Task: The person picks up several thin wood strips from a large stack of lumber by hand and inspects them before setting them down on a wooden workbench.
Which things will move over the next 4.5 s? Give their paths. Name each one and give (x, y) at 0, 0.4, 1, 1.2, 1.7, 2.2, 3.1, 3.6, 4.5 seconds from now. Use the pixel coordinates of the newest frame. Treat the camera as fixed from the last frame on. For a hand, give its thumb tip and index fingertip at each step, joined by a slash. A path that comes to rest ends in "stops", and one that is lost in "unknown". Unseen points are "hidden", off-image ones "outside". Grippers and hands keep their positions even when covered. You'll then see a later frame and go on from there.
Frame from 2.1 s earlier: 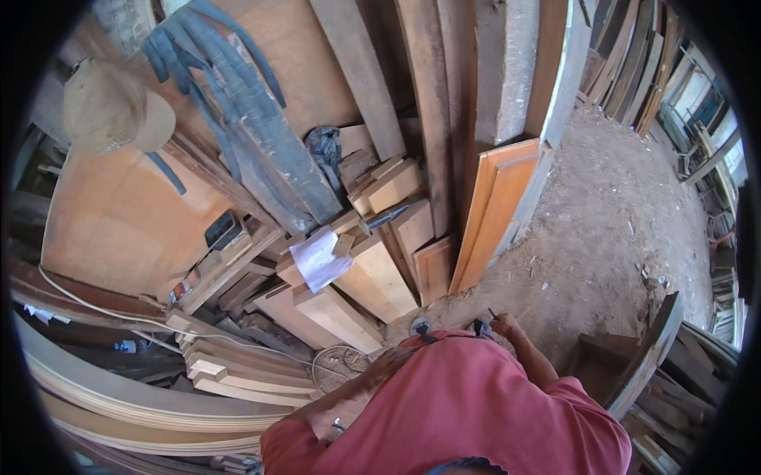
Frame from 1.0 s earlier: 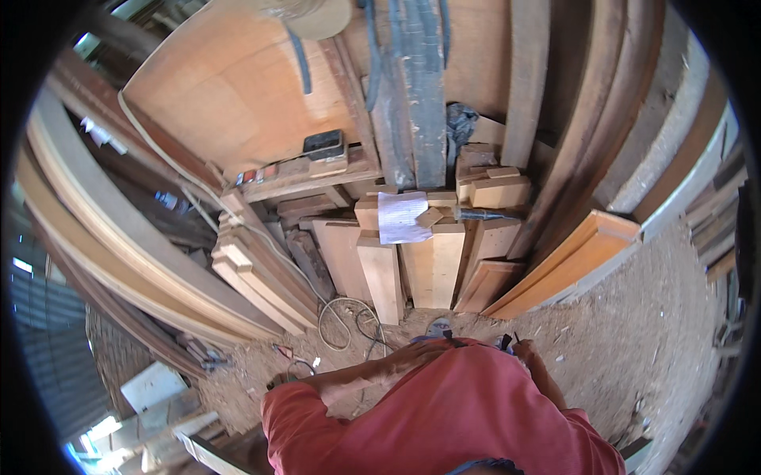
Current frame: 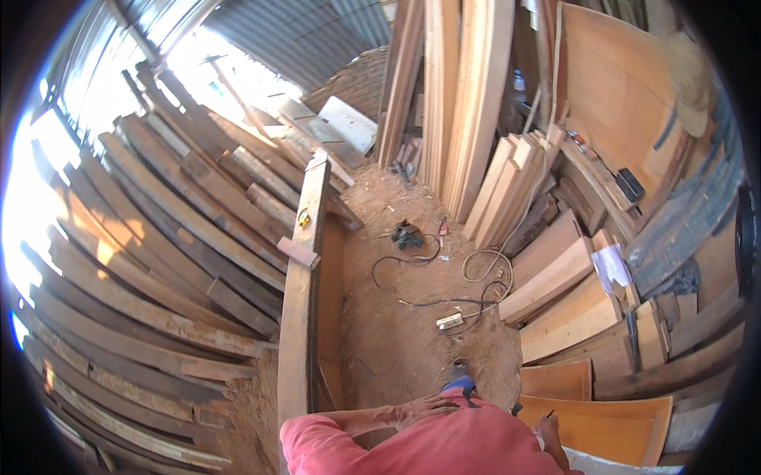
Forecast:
short reddish wood block: (298, 252) (298, 252) (298, 252) (298, 252) (298, 252) (298, 252) (310, 258) (307, 258) (352, 224)
right hand: (545, 416)/(542, 423) (530, 379)/(529, 383) (457, 358)/(457, 358) (446, 344)/(447, 342) (437, 314)/(441, 316) (413, 288)/(414, 289) (401, 275)/(402, 277) (388, 251)/(389, 255) (344, 228)/(347, 230)

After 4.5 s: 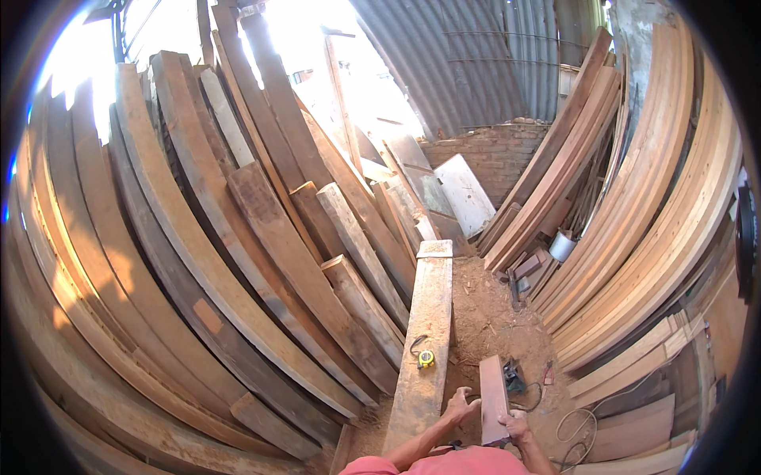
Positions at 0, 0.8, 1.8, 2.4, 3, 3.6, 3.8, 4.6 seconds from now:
short reddish wood block: (493, 399) (539, 425) (556, 412) (561, 367) (565, 335) stops
yellow tape measure: (426, 359) (426, 359) (426, 359) (426, 359) (426, 359) (426, 359) (427, 357) (466, 387)
left hand: (478, 400)/(464, 390) (437, 439)/(421, 418) (434, 418)/(411, 416) (501, 423)/(493, 425) (505, 407)/(494, 409) (447, 380)/(427, 366) (435, 373)/(416, 353) (472, 396)/(468, 395)
right hand: (498, 418)/(496, 417) (540, 433)/(537, 433) (570, 400)/(568, 403) (587, 347)/(581, 347) (573, 372)/(573, 377) (556, 399)/(557, 402) (538, 395)/(538, 398) (507, 392)/(507, 391)

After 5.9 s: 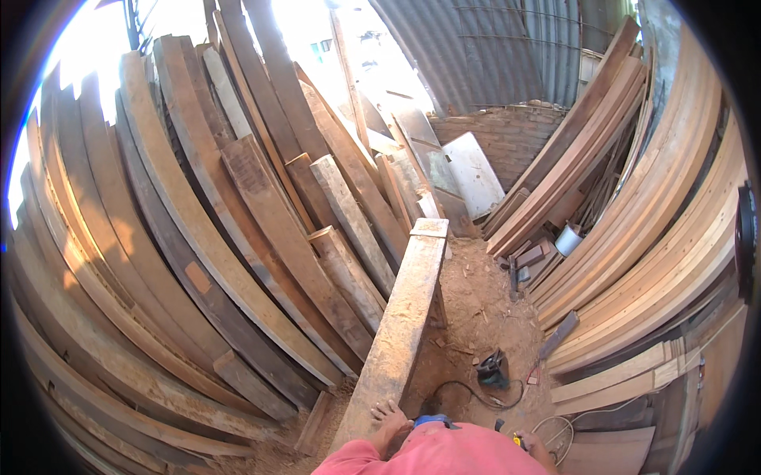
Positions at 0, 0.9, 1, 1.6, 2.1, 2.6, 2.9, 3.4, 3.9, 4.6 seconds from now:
left hand: (411, 421)/(389, 400) (417, 380)/(412, 360) (414, 380)/(409, 359) (424, 380)/(425, 364) (453, 423)/(461, 419) outside outside unknown
right hand: (517, 437)/(515, 442) (462, 458)/(462, 464) (461, 459)/(460, 465) outside outside outside outside outside outside outside

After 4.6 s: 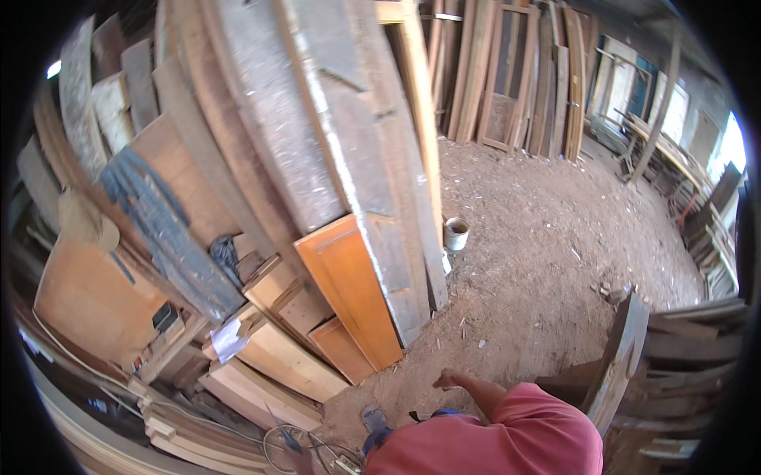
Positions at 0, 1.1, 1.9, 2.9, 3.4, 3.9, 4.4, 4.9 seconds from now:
dark pointed hand tool: (289, 439) outside outside hidden hidden hidden hidden hidden
left hand: (300, 446)/(285, 446) outside outside outside unknown
right hand: (426, 389)/(436, 389) (399, 432)/(403, 425) outside outside outside outside outside outside

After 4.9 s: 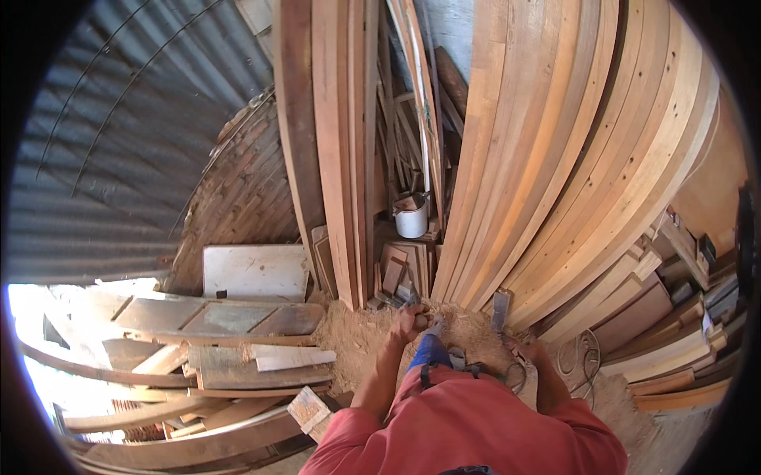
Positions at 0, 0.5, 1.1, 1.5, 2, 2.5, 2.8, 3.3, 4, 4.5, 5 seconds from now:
yellow tape measure: hidden hidden hidden hidden hidden hidden (455, 461) (429, 459) outside outside outside
dark pointed hand tool: (414, 298) (415, 216) hidden hidden hidden hidden hidden hidden hidden hidden hidden
left hand: (423, 308)/(425, 309) (418, 228)/(417, 225) (410, 193)/(410, 194) (401, 189)/(405, 189) (413, 277)/(412, 273) (456, 304)/(456, 304) (470, 331)/(468, 330) (491, 362)/(490, 361) (514, 417)/(511, 415) (537, 421)/(538, 415) (580, 450)/(580, 445)
right hand: (516, 347)/(521, 347) (501, 366)/(506, 372) (477, 361)/(481, 371) (486, 361)/(487, 370) (468, 358)/(468, 367) (469, 400)/(466, 405) (466, 449)/(462, 449) (444, 454)/(439, 452) outside outside outside

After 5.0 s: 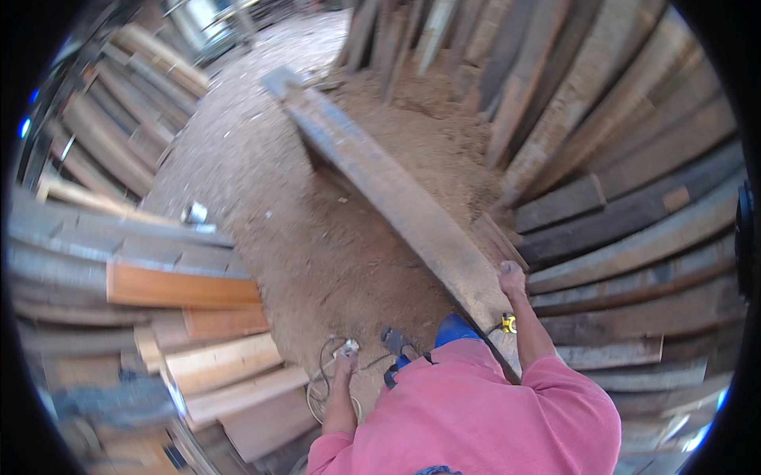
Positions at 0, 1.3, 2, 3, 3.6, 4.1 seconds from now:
L-shaped wooden try square: (499, 241) (492, 242) (489, 184) (266, 237) (217, 281) (148, 376)
left hand: (357, 350)/(354, 349) (419, 208)/(397, 194) (403, 253)/(404, 230) (282, 269)/(268, 260) (213, 299)/(213, 301) (161, 405)/(155, 414)
right hand: (504, 264)/(505, 267) (500, 207)/(507, 216) (494, 182)/(496, 180) (241, 240)/(243, 236) (202, 236)/(199, 235) (218, 236)/(219, 234)

